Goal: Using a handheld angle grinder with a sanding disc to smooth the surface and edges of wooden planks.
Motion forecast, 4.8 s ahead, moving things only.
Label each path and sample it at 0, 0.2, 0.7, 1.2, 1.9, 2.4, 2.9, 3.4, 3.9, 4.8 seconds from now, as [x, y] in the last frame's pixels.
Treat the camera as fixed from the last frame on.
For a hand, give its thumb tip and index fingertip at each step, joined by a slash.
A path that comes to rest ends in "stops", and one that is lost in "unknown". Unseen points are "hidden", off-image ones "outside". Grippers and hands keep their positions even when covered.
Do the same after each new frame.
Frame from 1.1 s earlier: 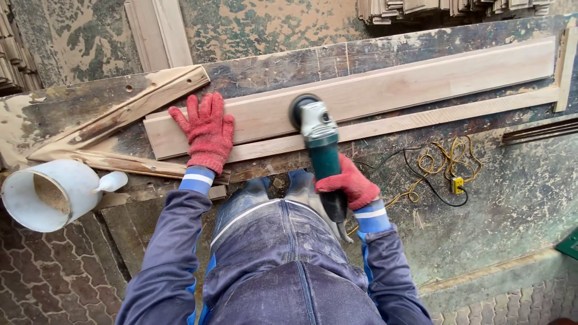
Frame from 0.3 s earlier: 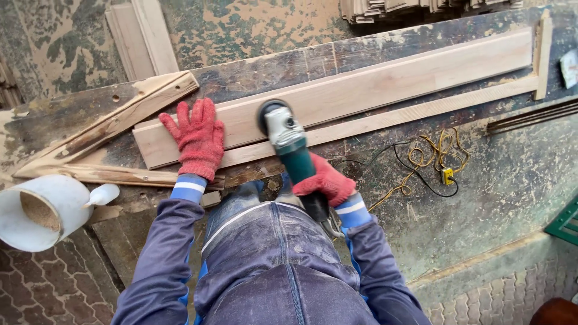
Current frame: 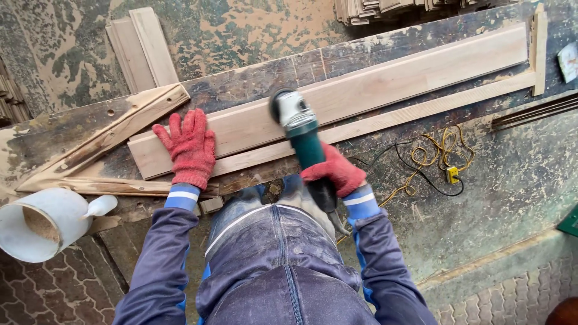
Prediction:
teal and silver angle grinder: [305, 142] [380, 116] [388, 123] [272, 151] [278, 151] [276, 150] [334, 136] [309, 147] [303, 153] [280, 152]
left hand: [211, 135]/[201, 111] [211, 134]/[202, 113] [210, 133]/[203, 113] [200, 126]/[196, 106] stops
right hand: [300, 179]/[300, 151] [370, 151]/[366, 133] [381, 154]/[375, 134] [277, 194]/[272, 160] [277, 190]/[278, 161] [276, 188]/[277, 160] [319, 170]/[320, 155] [302, 185]/[303, 161] [298, 192]/[299, 166] [282, 187]/[284, 160]

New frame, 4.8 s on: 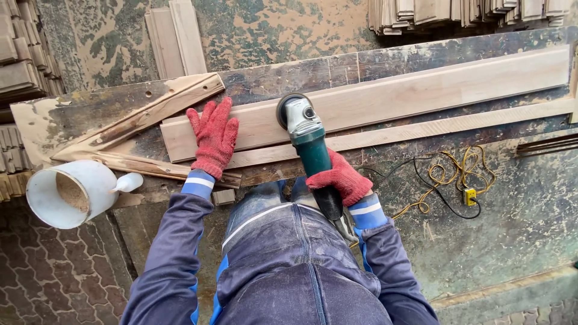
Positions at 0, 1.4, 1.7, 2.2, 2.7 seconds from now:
teal and silver angle grinder: [311, 150] [321, 158] [416, 136] [541, 178] [541, 174]
left hand: [236, 120]/[232, 99] [240, 119]/[233, 98] [246, 126]/[236, 103] [425, 143]/[419, 125] [566, 200]/[555, 178]
right hand: [309, 185]/[312, 158] [322, 194]/[321, 166] [397, 167]/[402, 149] [518, 203]/[513, 181] [524, 208]/[514, 182]

